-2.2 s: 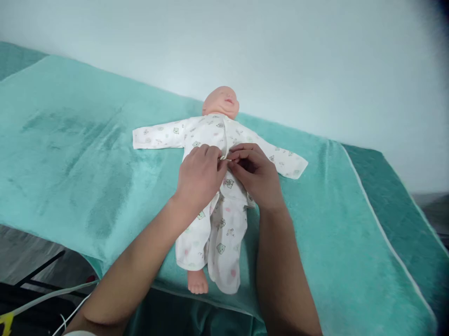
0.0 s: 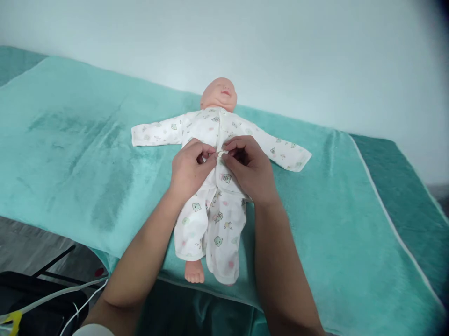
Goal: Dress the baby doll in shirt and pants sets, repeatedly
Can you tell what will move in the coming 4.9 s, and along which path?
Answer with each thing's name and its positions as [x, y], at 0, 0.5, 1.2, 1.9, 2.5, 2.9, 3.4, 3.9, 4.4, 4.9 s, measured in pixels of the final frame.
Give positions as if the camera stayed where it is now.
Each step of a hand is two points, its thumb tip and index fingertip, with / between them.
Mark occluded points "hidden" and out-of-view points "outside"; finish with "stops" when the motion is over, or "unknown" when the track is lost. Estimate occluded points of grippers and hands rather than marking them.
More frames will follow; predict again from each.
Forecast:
white printed baby shirt: [216, 135] [216, 135] [214, 135] [214, 140] [216, 146] stops
white printed baby pants: [211, 226] [211, 226] [211, 226] [211, 226] [211, 226] [208, 216] [206, 225] [207, 224] [209, 224] [214, 220]
left hand: [213, 156]/[215, 158] [207, 154]/[222, 148] [207, 155]/[217, 156] [189, 152]/[198, 149] [181, 195]/[188, 195] [179, 253]/[184, 236] [187, 276]/[185, 261] [179, 259]/[179, 262] [176, 266]/[179, 264] [193, 261]/[203, 257]
right hand: [225, 157]/[227, 153] [226, 152]/[227, 152] [218, 156]/[214, 137] [224, 130]/[220, 115] [228, 224]/[233, 201] [207, 263]/[203, 252] [203, 284]/[198, 290] [197, 292]/[190, 300] [222, 270]/[235, 262] [235, 265]/[237, 267]

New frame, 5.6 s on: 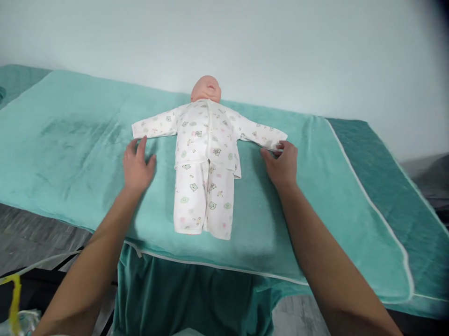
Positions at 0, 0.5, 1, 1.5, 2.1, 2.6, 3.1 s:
left hand: [155, 158]/[147, 140] [150, 148]/[138, 132] [148, 148]/[136, 132] [147, 149]/[137, 132] [147, 148]/[138, 134] [146, 149]/[138, 134] [144, 150]/[137, 136]
right hand: [262, 153]/[274, 143] [284, 142]/[283, 133] [262, 147]/[265, 141] [254, 148]/[255, 128] [237, 155]/[233, 159] stops

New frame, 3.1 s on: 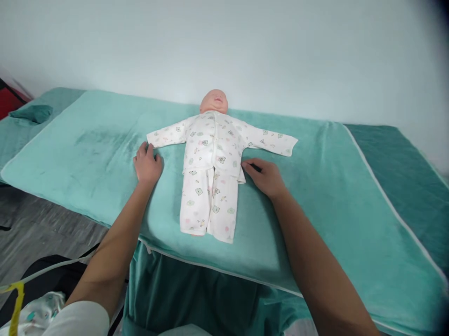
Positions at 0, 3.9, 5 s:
white baby clothes with teal print: hidden [323, 189] [309, 177]
left hand: [156, 157]/[152, 144] [171, 242]/[176, 232] [208, 119]/[216, 115]
right hand: [244, 164]/[241, 166] [299, 207]/[337, 187] [221, 116]/[220, 116]

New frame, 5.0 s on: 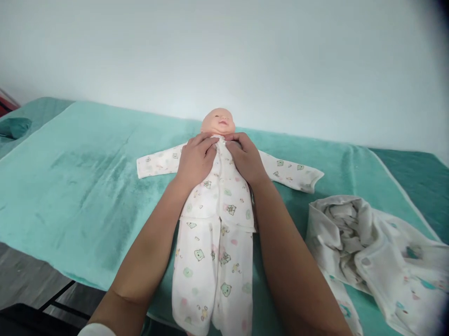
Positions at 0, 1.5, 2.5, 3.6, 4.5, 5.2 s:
left hand: [212, 145]/[221, 141] [218, 157]/[224, 156] [214, 158]/[226, 156] [213, 158]/[225, 157] [212, 161]/[227, 165] [221, 175]/[218, 180]
right hand: [229, 143]/[226, 141] [232, 149]/[231, 146] [226, 172]/[222, 160] [228, 168]/[224, 161] [233, 166]/[233, 167] [234, 173]/[226, 181]

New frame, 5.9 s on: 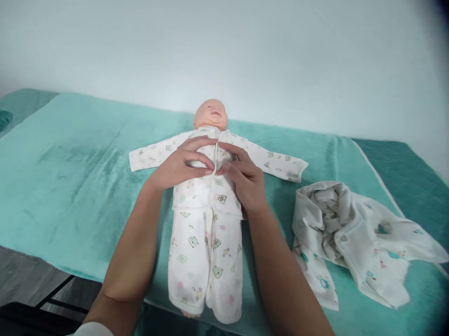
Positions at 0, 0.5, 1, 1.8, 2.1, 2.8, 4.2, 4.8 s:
white printed baby shirt: [211, 172] [212, 172] [213, 172] [213, 173] [213, 173] [214, 173] [247, 183] [172, 180]
left hand: [214, 172]/[216, 171] [217, 173]/[220, 172] [218, 173]/[217, 171] [222, 170]/[215, 173] [221, 165]/[214, 171] [218, 164]/[205, 171] [164, 146]/[169, 137] [162, 148]/[169, 142]
right hand: [223, 164]/[216, 172] [225, 160]/[222, 174] [218, 170]/[224, 164] [221, 172]/[222, 162] [215, 180]/[217, 164] [226, 166]/[230, 161] [252, 150]/[243, 142] [173, 152]/[175, 146]

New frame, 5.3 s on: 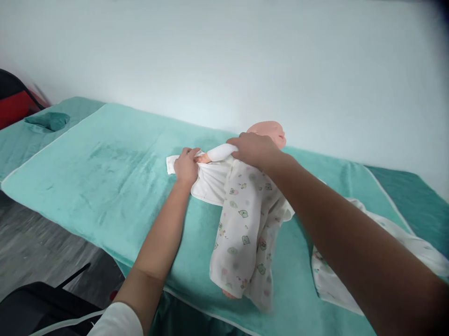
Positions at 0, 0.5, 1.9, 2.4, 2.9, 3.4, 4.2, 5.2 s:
baby doll: [251, 189] [241, 191] [234, 184] [233, 185] [228, 189] [224, 185] [222, 186] [234, 180]
white printed baby shirt: [210, 181] [206, 181] [279, 189] [274, 189] [277, 191] [277, 189] [275, 191] [291, 194]
white printed baby pants: [247, 229] [247, 229] [247, 229] [247, 229] [247, 229] [247, 229] [247, 229] [237, 229]
left hand: [192, 160]/[200, 150] [198, 161]/[199, 147] [186, 160]/[186, 145] [215, 164]/[226, 152] [275, 169]/[272, 169] [265, 158]/[268, 158] [262, 158]/[264, 158] [232, 172]/[228, 171]
right hand: [234, 153]/[229, 150] [216, 156]/[212, 152] unknown

